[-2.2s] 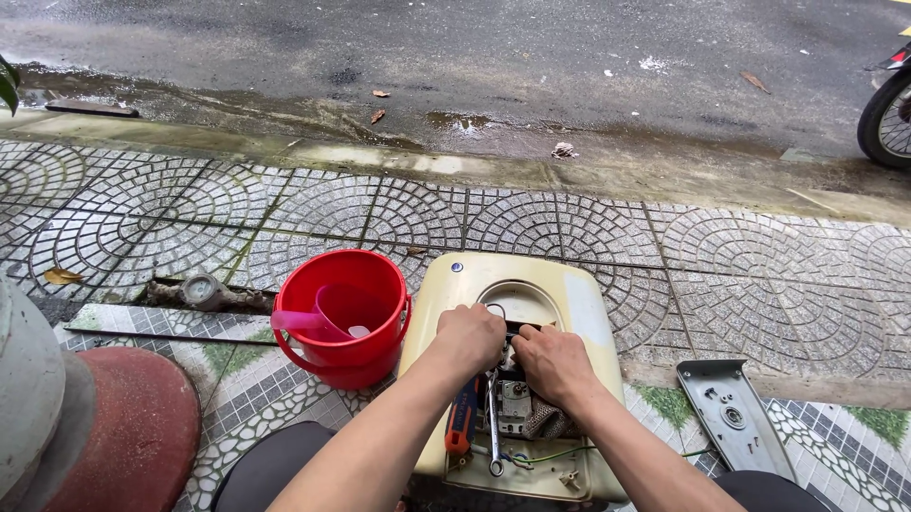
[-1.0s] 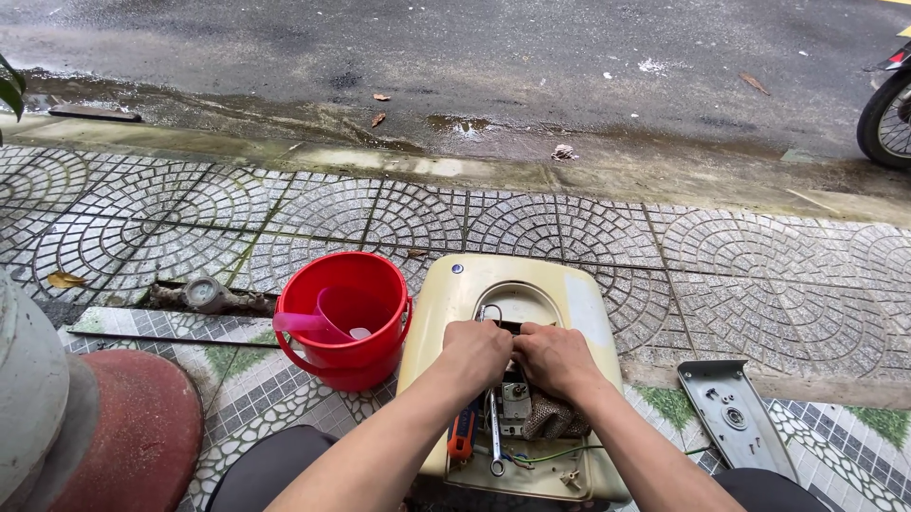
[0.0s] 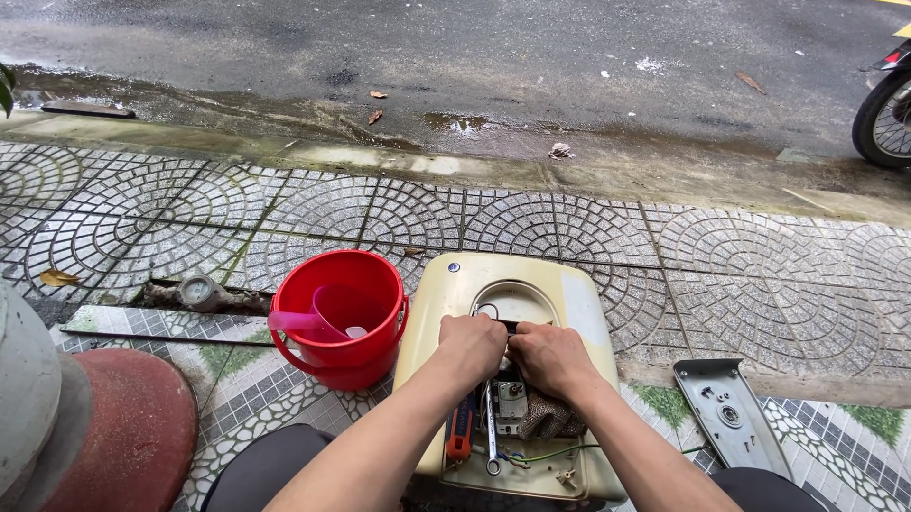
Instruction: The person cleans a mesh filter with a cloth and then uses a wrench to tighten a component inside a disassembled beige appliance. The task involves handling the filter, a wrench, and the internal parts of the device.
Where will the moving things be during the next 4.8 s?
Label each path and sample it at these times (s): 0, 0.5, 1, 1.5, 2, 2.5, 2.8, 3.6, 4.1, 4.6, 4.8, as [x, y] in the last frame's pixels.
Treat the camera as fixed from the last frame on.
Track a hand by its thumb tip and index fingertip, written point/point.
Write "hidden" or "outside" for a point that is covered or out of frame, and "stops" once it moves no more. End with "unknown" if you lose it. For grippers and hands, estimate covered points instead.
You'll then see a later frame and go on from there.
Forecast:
silver wrench: [491, 425] [491, 425] [491, 425] [491, 425] [493, 474] [518, 458] [506, 338] [502, 374] [501, 391] [497, 372] [490, 375]
brown mesh cloth: [549, 418] [549, 418] [546, 407] [538, 427] [530, 407] [531, 432] [547, 397] [559, 394] [565, 392] [571, 390] [574, 387]
white wired thermostat module: [511, 401] [511, 401] [511, 401] [510, 408] [509, 414] [508, 419] [518, 400] [532, 401] [538, 399] [544, 397] [550, 395]
left hand: [488, 346]/[489, 348] [490, 352]/[491, 349] [494, 401]/[503, 398] [517, 408]/[523, 406] [511, 422]/[514, 429] [513, 397]/[530, 393] [523, 333]/[522, 313] [510, 431]/[515, 397] [484, 398]/[496, 388] [486, 374]/[483, 363] [470, 376]/[471, 368]
right hand: [513, 350]/[518, 357] [520, 355]/[523, 358] [533, 391]/[540, 377] [544, 433]/[529, 384] [530, 446]/[532, 384] [529, 442]/[509, 374] [543, 432]/[529, 376] [561, 425]/[544, 383] [567, 423]/[542, 371] [580, 425]/[544, 367] [589, 421]/[547, 365]

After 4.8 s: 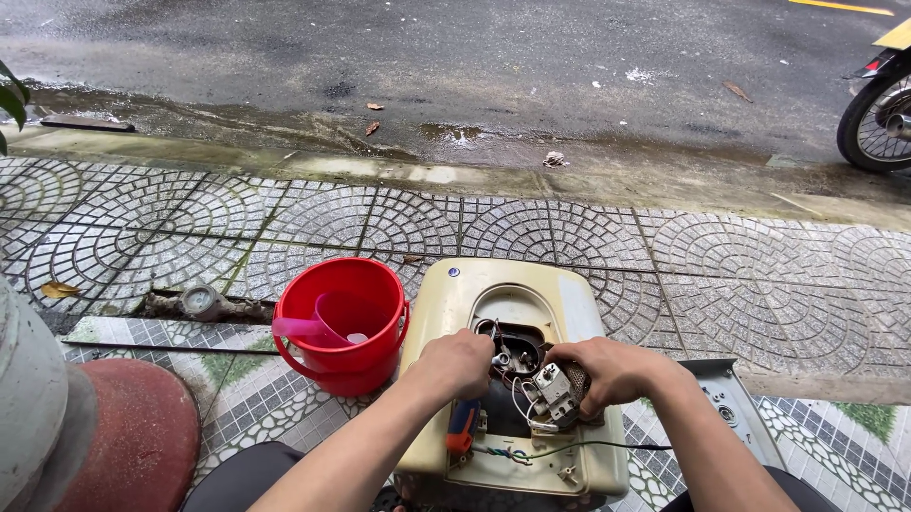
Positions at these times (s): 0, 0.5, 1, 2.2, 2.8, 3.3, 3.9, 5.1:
silver wrench: [498, 360] [491, 347] [498, 353] hidden [535, 349] [526, 333] [514, 314] [518, 336]
left hand: [474, 374]/[475, 367] [466, 366]/[466, 360] [471, 365]/[471, 361] [510, 383]/[510, 371] [524, 362]/[512, 361] [519, 377]/[519, 367] [517, 311]/[510, 311] [513, 323]/[514, 318]

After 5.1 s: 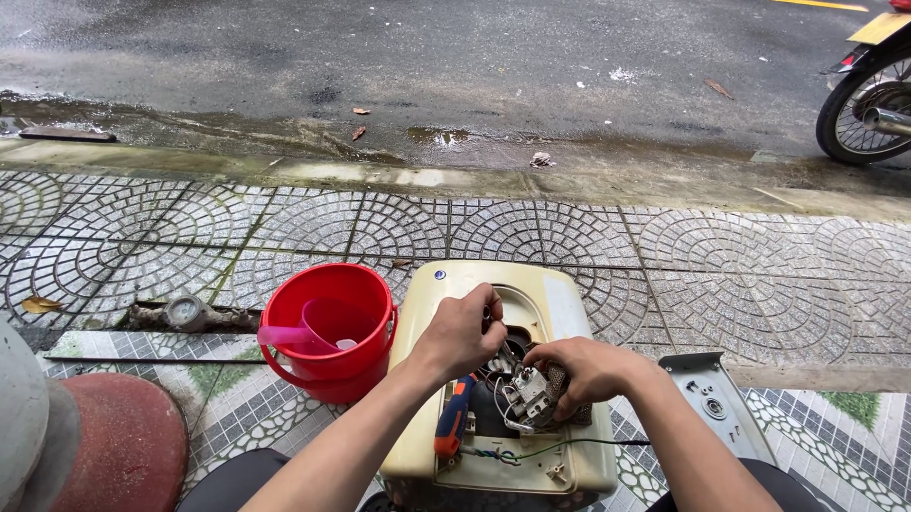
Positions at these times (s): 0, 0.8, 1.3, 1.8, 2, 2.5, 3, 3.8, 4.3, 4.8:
silver wrench: [498, 338] [504, 349] [507, 354] [506, 358] [506, 359] [507, 360] [506, 358] [493, 358] [491, 358] [491, 323]
left hand: [496, 325]/[498, 320] [499, 329]/[501, 323] [502, 337]/[503, 331] [503, 344]/[504, 335] [503, 344]/[504, 336] [505, 346]/[506, 338] [504, 348]/[506, 340] [496, 348]/[497, 340] [496, 353]/[495, 340] [499, 365]/[498, 358]

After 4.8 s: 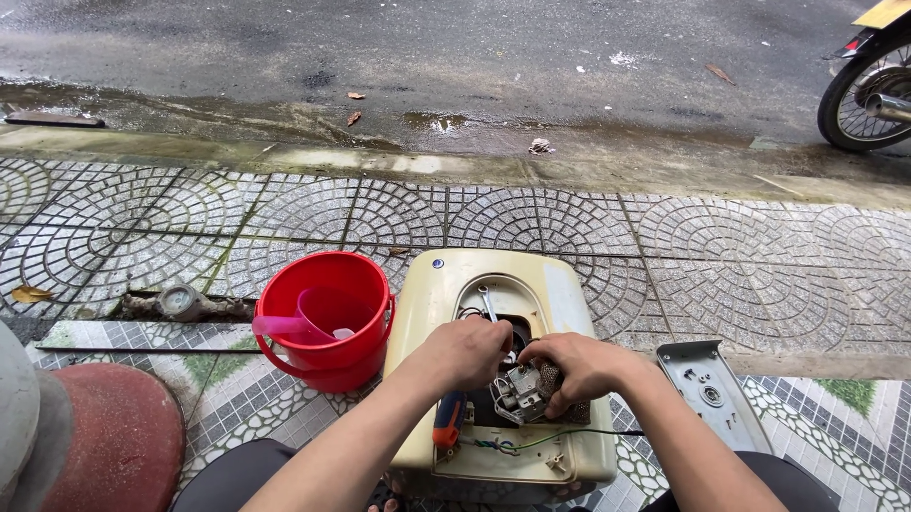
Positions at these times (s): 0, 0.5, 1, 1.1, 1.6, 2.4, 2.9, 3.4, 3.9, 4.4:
brown mesh cloth: [551, 384] [550, 384] [551, 382] [550, 383] [561, 399] stops
white wired thermostat module: [521, 390] [520, 391] [521, 391] [522, 390] [523, 377] [528, 347] [527, 347] [535, 350] stops
left hand: [498, 356]/[497, 348] [494, 353]/[503, 354] [498, 352]/[504, 349] [500, 352]/[503, 350] [500, 414]/[504, 359] [489, 353]/[492, 347] [509, 368]/[497, 351] [513, 364]/[503, 358] stops
right hand: [550, 417]/[525, 366] [550, 416]/[526, 365] [550, 419]/[520, 358] [549, 417]/[520, 357] [533, 379]/[521, 365] [523, 357]/[531, 352] [526, 352]/[534, 354] [536, 355]/[527, 347] [535, 364]/[529, 353] [536, 358]/[536, 352]

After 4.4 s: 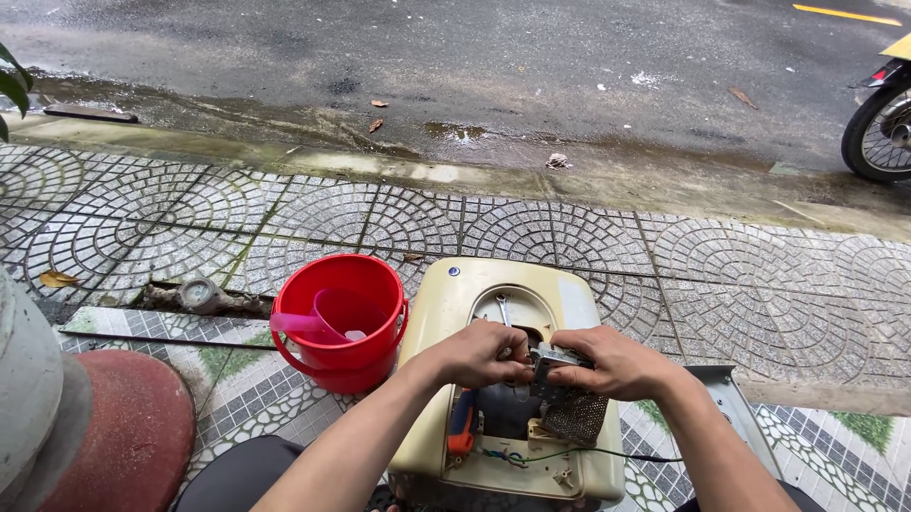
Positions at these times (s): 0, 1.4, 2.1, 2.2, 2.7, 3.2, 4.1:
brown mesh cloth: [574, 414] [577, 416] [554, 405] [556, 407] [567, 419] [578, 431] [584, 426]
white wired thermostat module: [555, 363] [556, 370] [545, 413] [543, 411] [542, 408] [542, 394] [546, 385]
left hand: [527, 372]/[517, 369] [525, 372]/[518, 371] [508, 413]/[506, 401] [508, 409]/[507, 399] [507, 405]/[509, 397] [514, 393]/[511, 391] [514, 392]/[516, 381]
right hand: [551, 369]/[550, 364] [555, 371]/[548, 361] [534, 452]/[537, 404] [534, 450]/[531, 405] [543, 440]/[553, 408] [556, 413]/[547, 396] [567, 405]/[537, 398]

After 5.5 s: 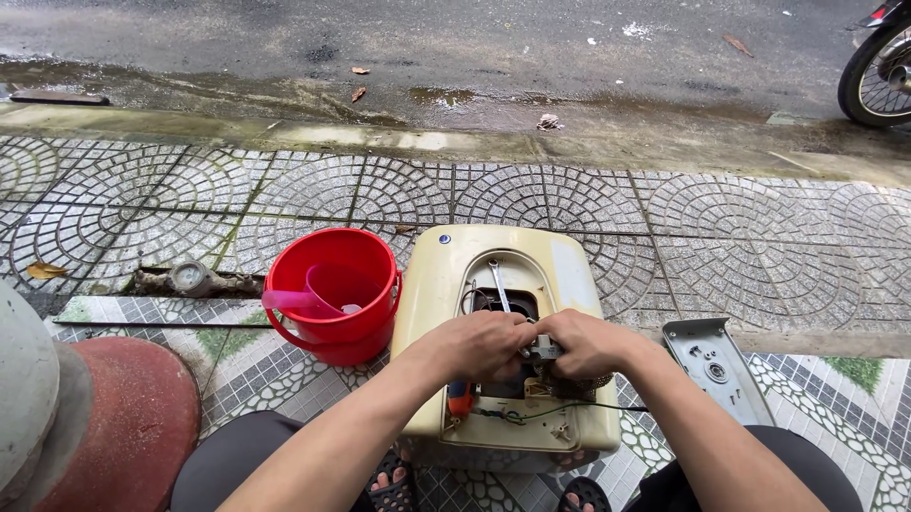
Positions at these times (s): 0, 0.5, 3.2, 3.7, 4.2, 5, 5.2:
brown mesh cloth: [582, 383] [581, 383] [573, 364] [573, 364] [573, 364] [572, 362] [567, 356]
white wired thermostat module: [542, 348] [546, 345] [534, 382] [528, 380] [531, 382] [533, 379] [539, 375]
left hand: [513, 364]/[517, 347] [519, 361]/[522, 346] [493, 380]/[500, 358] [493, 379]/[502, 360] [488, 377]/[503, 358] [461, 350]/[477, 351] [460, 348]/[477, 349]

